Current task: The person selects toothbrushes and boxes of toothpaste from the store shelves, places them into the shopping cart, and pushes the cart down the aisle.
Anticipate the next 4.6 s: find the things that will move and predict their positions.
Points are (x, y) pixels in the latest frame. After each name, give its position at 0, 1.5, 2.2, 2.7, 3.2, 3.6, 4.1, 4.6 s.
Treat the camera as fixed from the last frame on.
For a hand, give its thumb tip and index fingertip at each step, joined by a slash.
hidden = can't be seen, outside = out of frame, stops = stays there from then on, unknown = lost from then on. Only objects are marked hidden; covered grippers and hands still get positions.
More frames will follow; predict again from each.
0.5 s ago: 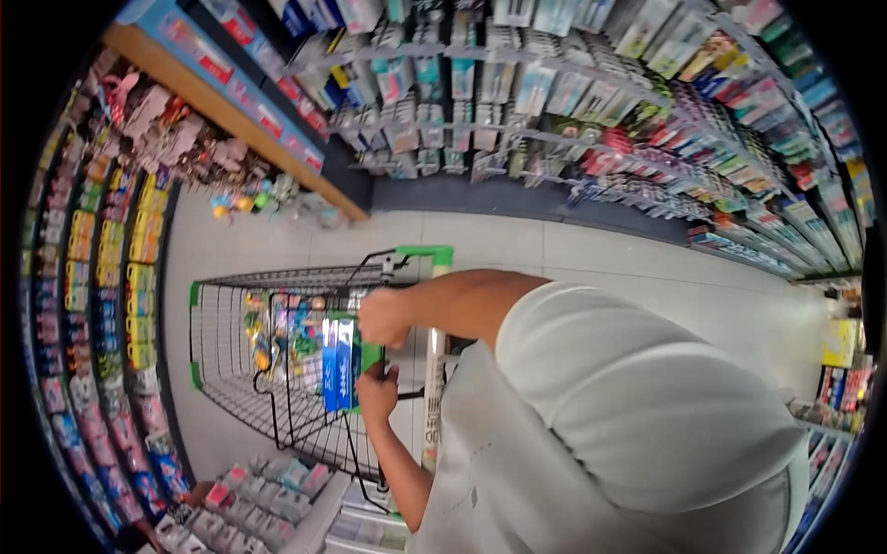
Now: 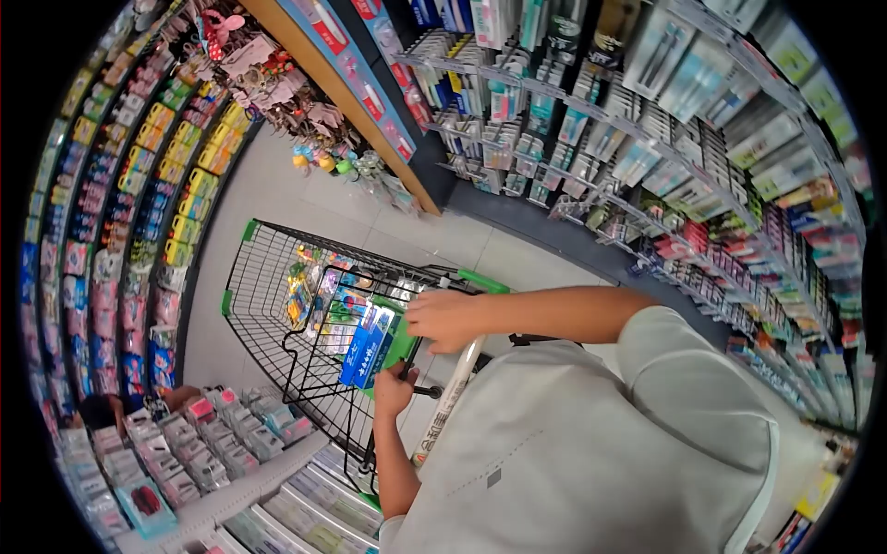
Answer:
left hand: (417, 373)/(409, 368) (488, 437)/(506, 437) (491, 444)/(512, 442) (480, 436)/(504, 438) (498, 427)/(502, 428) (508, 422)/(510, 423) (498, 415)/(503, 420) (489, 418)/(498, 428)
right hand: (431, 352)/(423, 336) (547, 313)/(544, 311) (562, 311)/(560, 308) (554, 309)/(552, 305) (557, 300)/(554, 296) (553, 296)/(550, 292) (558, 293)/(558, 289) (557, 292)/(558, 290)

